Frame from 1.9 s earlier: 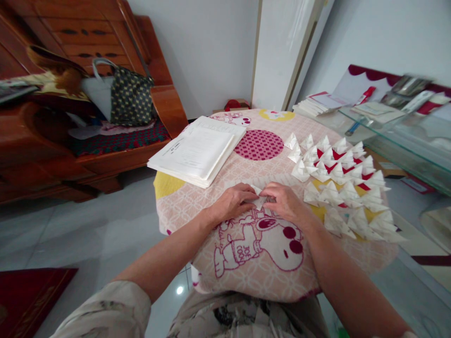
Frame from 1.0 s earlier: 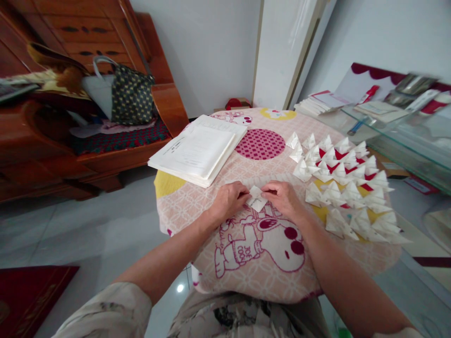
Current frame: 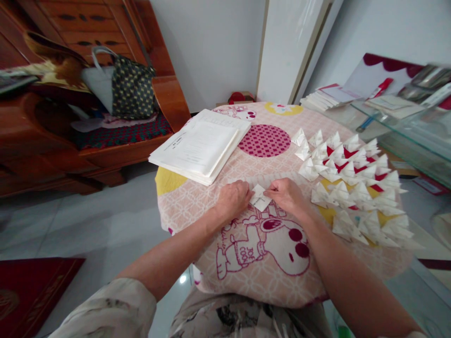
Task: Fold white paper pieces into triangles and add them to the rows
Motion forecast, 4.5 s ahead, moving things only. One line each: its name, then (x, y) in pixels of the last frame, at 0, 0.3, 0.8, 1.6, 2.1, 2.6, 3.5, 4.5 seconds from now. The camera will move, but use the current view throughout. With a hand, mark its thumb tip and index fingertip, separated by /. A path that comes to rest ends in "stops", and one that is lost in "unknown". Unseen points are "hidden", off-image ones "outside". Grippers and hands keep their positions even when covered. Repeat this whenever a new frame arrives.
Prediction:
left hand: (251, 192)/(245, 193) (251, 192)/(245, 194) (253, 191)/(245, 194) (252, 190)/(245, 193) (256, 198)/(262, 198) (255, 199)/(262, 197) (253, 199)/(262, 198) (249, 192)/(255, 187)
right hand: (266, 192)/(268, 197) (266, 191)/(269, 198) (265, 191)/(270, 197) (267, 191)/(271, 198) (267, 190)/(271, 197) (272, 192)/(276, 200) (275, 195)/(274, 194) (261, 195)/(258, 188)

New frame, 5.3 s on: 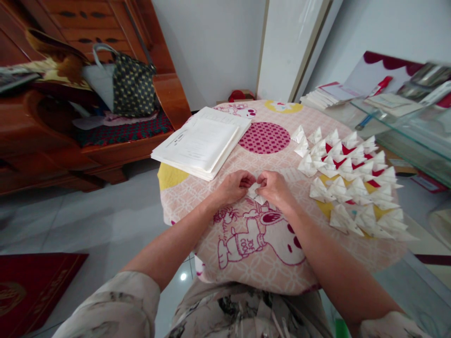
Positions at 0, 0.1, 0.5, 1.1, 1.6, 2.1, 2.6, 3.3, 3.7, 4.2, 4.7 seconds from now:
small folded white paper: (256, 193) (257, 193) (257, 193) (258, 192) (260, 181) (262, 178) (253, 196) (256, 191) stops
left hand: (242, 190)/(254, 184) (242, 190)/(254, 184) (244, 190)/(260, 189) (243, 191)/(261, 181) (256, 180)/(254, 176) (252, 184)/(252, 182) (244, 191)/(254, 193) (248, 194)/(247, 199) (248, 191)/(245, 196) stops
right hand: (259, 190)/(256, 185) (260, 190)/(257, 185) (264, 190)/(262, 188) (266, 189)/(270, 191) (267, 177)/(271, 184) (266, 181)/(263, 183) (265, 200)/(257, 204) (266, 193)/(267, 199) (265, 190)/(272, 197) stops

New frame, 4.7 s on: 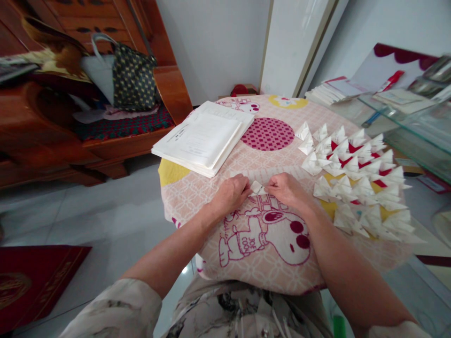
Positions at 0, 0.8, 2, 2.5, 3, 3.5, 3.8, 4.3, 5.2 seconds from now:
left hand: (249, 190)/(248, 191) (254, 194)/(261, 197) (243, 191)/(251, 188) (242, 192)/(252, 189) (243, 190)/(255, 183) (246, 190)/(260, 176) (253, 190)/(253, 191) (249, 191)/(248, 193) (254, 183)/(255, 179)
right hand: (268, 188)/(273, 194) (270, 187)/(270, 191) (253, 192)/(256, 191) (258, 193)/(257, 192) (265, 184)/(264, 185) (258, 189)/(261, 186) (262, 190)/(264, 188) (260, 192)/(262, 195) (262, 180)/(258, 186)

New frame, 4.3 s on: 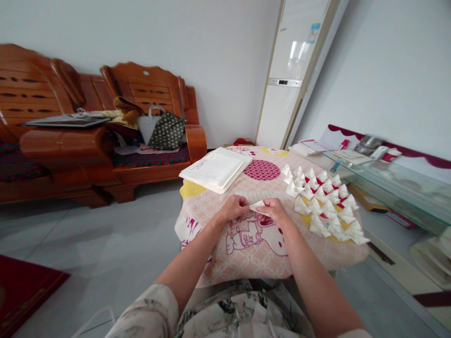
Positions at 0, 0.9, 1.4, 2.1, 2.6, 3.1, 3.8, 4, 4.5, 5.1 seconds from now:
left hand: (248, 209)/(247, 212) (252, 201)/(253, 200) (254, 206)/(255, 199) (251, 201)/(254, 203) (251, 202)/(255, 201) (250, 202)/(250, 207) (250, 199)/(247, 208) (251, 200)/(247, 209) (256, 204)/(251, 206) (256, 203)/(252, 205)
right hand: (257, 209)/(258, 212) (258, 199)/(255, 205) (257, 200)/(258, 209) (258, 196)/(256, 206) (257, 195)/(254, 206) (253, 201)/(257, 207) (255, 199)/(257, 208) (255, 200)/(258, 209) (258, 197)/(257, 206) (254, 202)/(257, 210)

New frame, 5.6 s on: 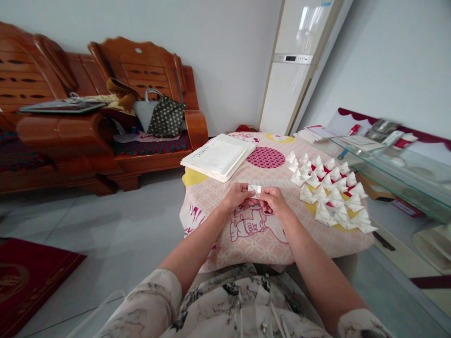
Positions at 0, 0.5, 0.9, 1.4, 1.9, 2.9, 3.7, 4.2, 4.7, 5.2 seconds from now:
small folded white paper: (255, 191) (257, 194) (260, 200) (255, 192) (260, 201) stops
left hand: (258, 194)/(255, 194) (259, 197)/(259, 186) (261, 203)/(256, 181) (258, 195)/(250, 178) (254, 198)/(259, 200) (255, 200)/(255, 203) (256, 200)/(253, 203) (255, 200)/(253, 201) (257, 201)/(256, 200) (263, 197)/(260, 196)
right hand: (257, 196)/(262, 202) (257, 190)/(260, 197) (257, 192)/(260, 198) (256, 192)/(260, 198) (258, 200)/(266, 200) (264, 202)/(265, 208) (264, 203)/(267, 207) (265, 203)/(268, 207) (263, 203)/(266, 205) (262, 198)/(266, 202)

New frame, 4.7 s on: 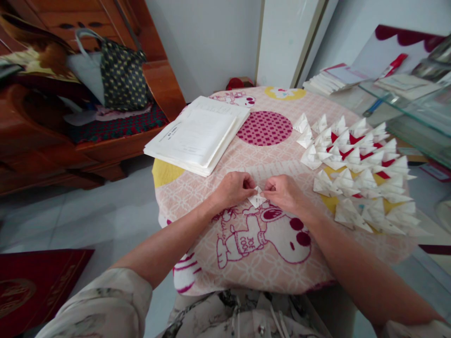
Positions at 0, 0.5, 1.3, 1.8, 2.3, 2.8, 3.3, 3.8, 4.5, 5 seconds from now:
small folded white paper: (256, 198) (259, 198) (262, 201) (262, 201) (259, 194) (260, 197) (261, 192) (258, 190) (260, 196) (266, 192)
left hand: (254, 191)/(253, 190) (262, 189)/(258, 186) (262, 193)/(260, 199) (260, 194)/(258, 198) (257, 188)/(254, 193) (257, 190)/(255, 195) (260, 186)/(254, 192) (258, 183)/(253, 189) (262, 187)/(254, 194) (264, 193)/(260, 195)
right hand: (263, 193)/(267, 196) (261, 190)/(266, 195) (264, 193)/(267, 197) (262, 193)/(264, 196) (261, 190)/(264, 192) (260, 190)/(264, 193) (267, 179)/(266, 184) (265, 185)/(265, 191) (259, 189)/(261, 194) (263, 184)/(266, 188)

